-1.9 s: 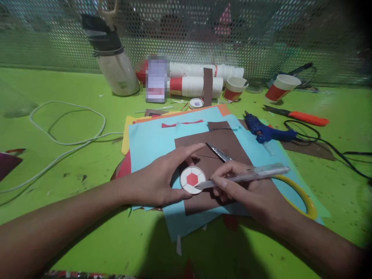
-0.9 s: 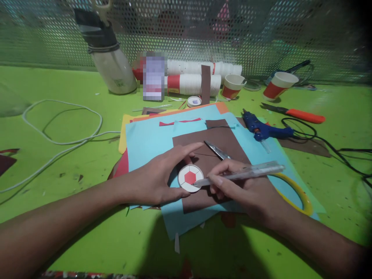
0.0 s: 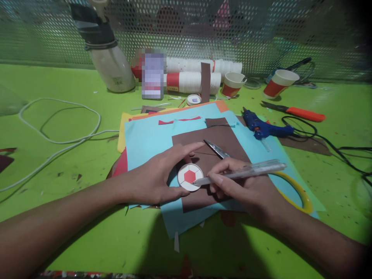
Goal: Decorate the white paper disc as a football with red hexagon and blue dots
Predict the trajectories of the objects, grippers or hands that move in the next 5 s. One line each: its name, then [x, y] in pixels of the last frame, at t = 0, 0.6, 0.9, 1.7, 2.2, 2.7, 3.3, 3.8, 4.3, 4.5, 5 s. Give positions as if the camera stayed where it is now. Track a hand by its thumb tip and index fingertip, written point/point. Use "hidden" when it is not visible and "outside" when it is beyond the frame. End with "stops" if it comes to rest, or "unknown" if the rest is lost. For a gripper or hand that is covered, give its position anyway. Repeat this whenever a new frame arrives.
clear grey pen: [241, 174] [241, 174] [241, 175] [240, 174] [238, 174] [236, 171] [228, 165] [229, 166] [230, 165] [230, 167] [243, 157]
left hand: [187, 191]/[205, 144] [187, 191]/[205, 145] [188, 191]/[206, 146] [189, 190]/[206, 146] [186, 189]/[206, 147] [187, 188]/[205, 148] [189, 189]/[208, 151] [189, 188]/[207, 150] [189, 188]/[208, 151] [189, 189]/[208, 151] [192, 200]/[212, 153]
right hand: [210, 177]/[212, 183] [210, 177]/[212, 183] [210, 179]/[213, 186] [210, 179]/[213, 187] [210, 175]/[213, 184] [209, 175]/[212, 183] [204, 171]/[210, 180] [205, 170]/[211, 178] [205, 169]/[211, 177] [204, 172]/[209, 180] [218, 154]/[222, 164]

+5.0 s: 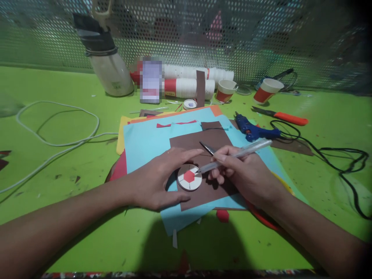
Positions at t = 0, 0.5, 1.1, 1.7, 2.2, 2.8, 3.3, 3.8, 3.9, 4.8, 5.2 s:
clear grey pen: [234, 157] [231, 160] [234, 168] stops
left hand: [189, 198]/[206, 153] [191, 186]/[200, 146] [185, 194]/[197, 144] [184, 188]/[199, 148] [184, 188]/[199, 149] stops
right hand: [212, 155]/[216, 164] [211, 157]/[213, 167] [208, 169]/[211, 175] [206, 172]/[210, 177] stops

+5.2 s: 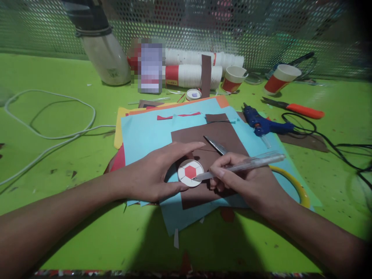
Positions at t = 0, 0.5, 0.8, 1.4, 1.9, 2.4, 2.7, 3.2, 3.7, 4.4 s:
left hand: [187, 186]/[205, 147] [187, 186]/[205, 146] [187, 186]/[206, 147] [187, 186]/[205, 147] [189, 188]/[207, 148] [189, 187]/[207, 148] [190, 187]/[208, 148] [187, 185]/[209, 151] [189, 186]/[209, 152] [189, 187]/[209, 156]

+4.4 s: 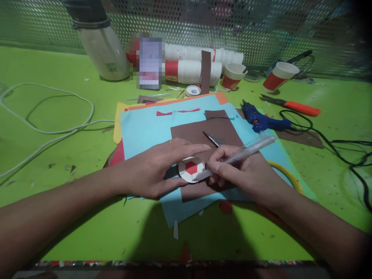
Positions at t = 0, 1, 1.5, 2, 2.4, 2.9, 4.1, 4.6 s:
clear grey pen: [235, 159] [236, 160] [245, 151] [243, 153] [263, 153] [252, 158] [242, 160] [242, 161]
left hand: [188, 180]/[209, 150] [187, 181]/[213, 153] [185, 182]/[214, 149] [197, 178]/[209, 142] [196, 181]/[201, 138] [188, 180]/[214, 148] [190, 179]/[205, 144] [192, 179]/[206, 144]
right hand: [209, 167]/[214, 172] [208, 167]/[213, 173] [219, 148]/[217, 155] [215, 145]/[206, 145] [230, 143]/[220, 148] [220, 157]/[223, 167] [211, 162]/[215, 170] [210, 163]/[212, 171]

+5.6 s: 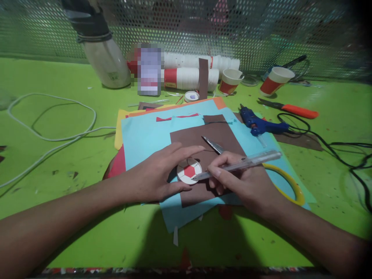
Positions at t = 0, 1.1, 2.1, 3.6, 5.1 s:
clear grey pen: [238, 166] [238, 165] [238, 167] [240, 167] [263, 158]
left hand: [189, 184]/[205, 150] [190, 184]/[205, 151] [191, 185]/[205, 153] [191, 183]/[209, 158] [194, 195]/[208, 153]
right hand: [209, 169]/[213, 176] [209, 168]/[213, 177] [210, 170]/[213, 179] [209, 168]/[215, 178] [230, 154]/[224, 159]

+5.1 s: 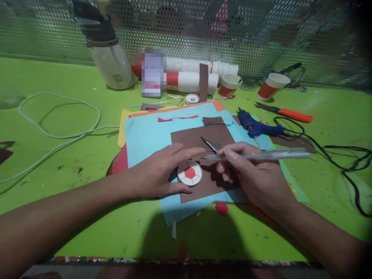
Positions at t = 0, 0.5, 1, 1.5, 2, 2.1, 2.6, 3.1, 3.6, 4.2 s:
clear grey pen: [257, 157] [247, 157] [238, 162] [237, 164] stops
left hand: [192, 191]/[207, 152] [191, 192]/[206, 151] [189, 184]/[205, 147] stops
right hand: [226, 152]/[221, 157] [220, 156]/[223, 169] [210, 163]/[215, 172] [209, 169]/[214, 175] [208, 169]/[212, 176] [208, 169]/[212, 176] [208, 169]/[212, 175] [209, 168]/[213, 175] [208, 170]/[212, 178] [207, 172]/[212, 178]

